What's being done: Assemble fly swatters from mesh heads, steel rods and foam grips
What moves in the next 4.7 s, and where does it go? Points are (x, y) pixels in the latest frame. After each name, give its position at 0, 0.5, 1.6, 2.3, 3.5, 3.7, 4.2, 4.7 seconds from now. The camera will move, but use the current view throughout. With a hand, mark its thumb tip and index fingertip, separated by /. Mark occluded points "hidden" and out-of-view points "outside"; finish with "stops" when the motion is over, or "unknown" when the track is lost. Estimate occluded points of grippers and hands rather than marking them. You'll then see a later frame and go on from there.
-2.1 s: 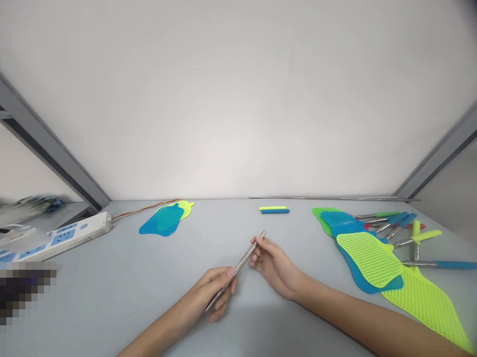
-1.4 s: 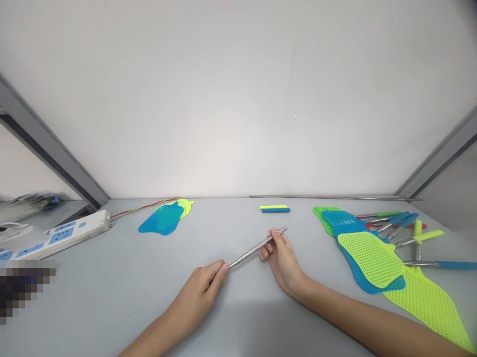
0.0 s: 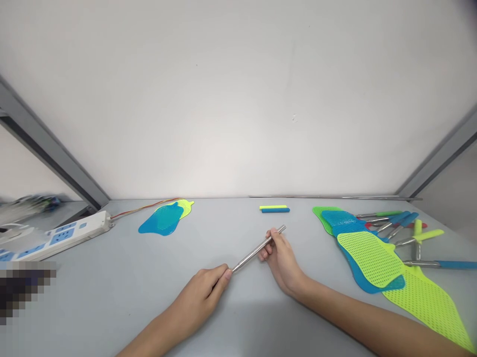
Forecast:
left hand: (233, 272)/(219, 293) (233, 272)/(220, 293) (231, 272)/(222, 293) (230, 264)/(222, 281) (225, 256)/(229, 264) (224, 254)/(230, 264) (232, 260)/(226, 280) (232, 260)/(225, 281)

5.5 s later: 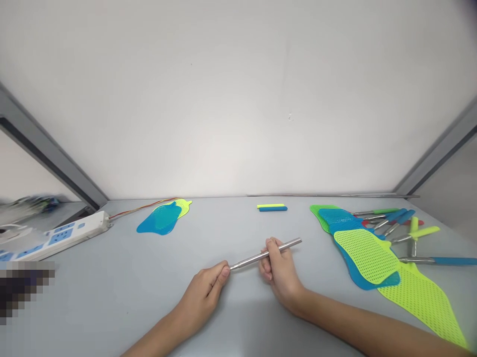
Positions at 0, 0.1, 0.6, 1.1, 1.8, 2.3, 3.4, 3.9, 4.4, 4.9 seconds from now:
telescopic steel rod: (261, 257) (262, 259) (264, 261) (264, 258) (260, 250) (262, 260) (249, 248) (244, 244) (255, 250) (257, 252)
left hand: (229, 269)/(220, 289) (231, 272)/(220, 292) (234, 276)/(223, 299) (233, 273)/(225, 297) (234, 271)/(231, 291) (236, 276)/(228, 297) (225, 255)/(223, 272) (215, 245)/(220, 258) (217, 238)/(224, 251) (246, 214)/(247, 222)
right hand: (267, 240)/(267, 252) (267, 240)/(267, 254) (268, 242)/(266, 257) (266, 238)/(265, 255) (269, 226)/(263, 244) (280, 232)/(286, 241) (275, 228)/(269, 236) (271, 231)/(256, 238) (274, 228)/(268, 242) (273, 228)/(270, 243)

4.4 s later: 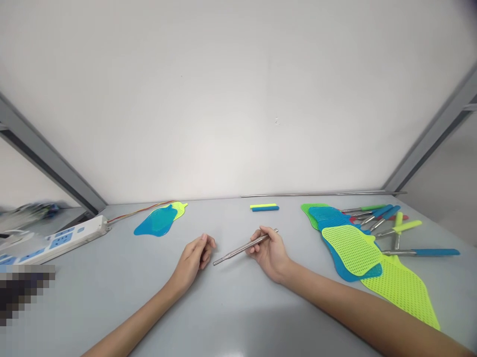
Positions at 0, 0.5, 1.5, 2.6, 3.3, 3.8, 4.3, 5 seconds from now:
telescopic steel rod: (244, 248) (247, 249) (246, 250) (257, 217) (252, 221) (252, 222) (257, 224) (256, 233)
blue mesh swatter head: (157, 222) (157, 222) (155, 222) (197, 232) (200, 232) (201, 233) (201, 235) (193, 234)
left hand: (209, 237)/(216, 250) (238, 214)/(239, 222) (169, 228)/(150, 215) (200, 254)/(196, 220) (199, 254)/(197, 221) (200, 255)/(199, 221) (197, 258)/(199, 221) (197, 253)/(190, 217)
right hand: (263, 227)/(257, 240) (263, 227)/(259, 240) (262, 227)/(258, 240) (273, 215)/(261, 213) (271, 215)/(256, 218) (271, 216)/(257, 219) (272, 217)/(259, 222) (268, 219)/(258, 231)

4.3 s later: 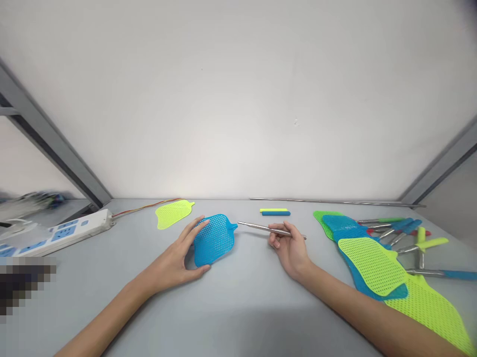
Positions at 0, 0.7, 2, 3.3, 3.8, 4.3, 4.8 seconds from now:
telescopic steel rod: (271, 230) (270, 239) (270, 239) (277, 243) stops
blue mesh swatter head: (213, 239) (206, 237) (204, 259) (215, 271) stops
left hand: (206, 263)/(209, 222) (206, 257)/(201, 217) (207, 248)/(212, 239) (218, 261)/(226, 254) stops
right hand: (287, 223)/(273, 227) (282, 225)/(271, 237) (284, 224)/(275, 237) (288, 224)/(286, 241) stops

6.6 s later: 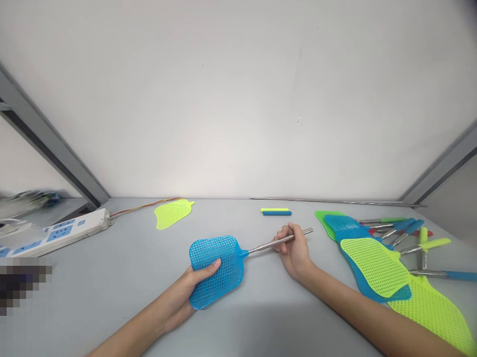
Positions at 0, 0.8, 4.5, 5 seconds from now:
telescopic steel rod: (279, 242) (278, 241) (286, 268) (289, 271)
right hand: (290, 224)/(286, 239) (290, 224)/(286, 239) (299, 247)/(291, 269) (302, 247)/(294, 270)

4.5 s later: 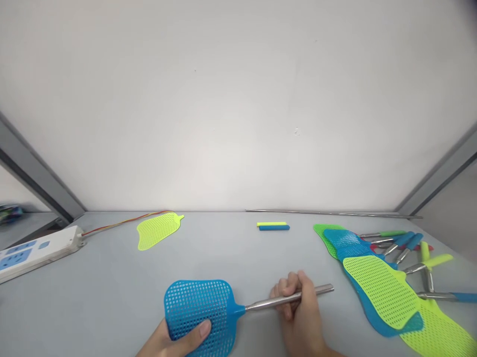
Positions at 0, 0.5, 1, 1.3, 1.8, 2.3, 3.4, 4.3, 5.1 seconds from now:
telescopic steel rod: (288, 298) (291, 302) (294, 304) (296, 306) (288, 300) (267, 272) (244, 277) (244, 279) (242, 285)
blue mesh swatter head: hidden hidden (207, 326) (208, 328) (199, 319) (184, 300) (172, 286) (171, 295) (164, 334)
blue foam grip: (274, 228) (274, 228) (274, 228) (274, 228) (274, 228) (274, 228) (271, 230) (268, 235) (273, 246)
right hand: (301, 271)/(294, 300) (304, 272)/(297, 301) (305, 274)/(298, 304) (306, 275)/(298, 305) (296, 273)/(290, 300) (280, 256)/(267, 271) (286, 233)/(283, 228) (285, 233)/(278, 229) (287, 232)/(279, 227)

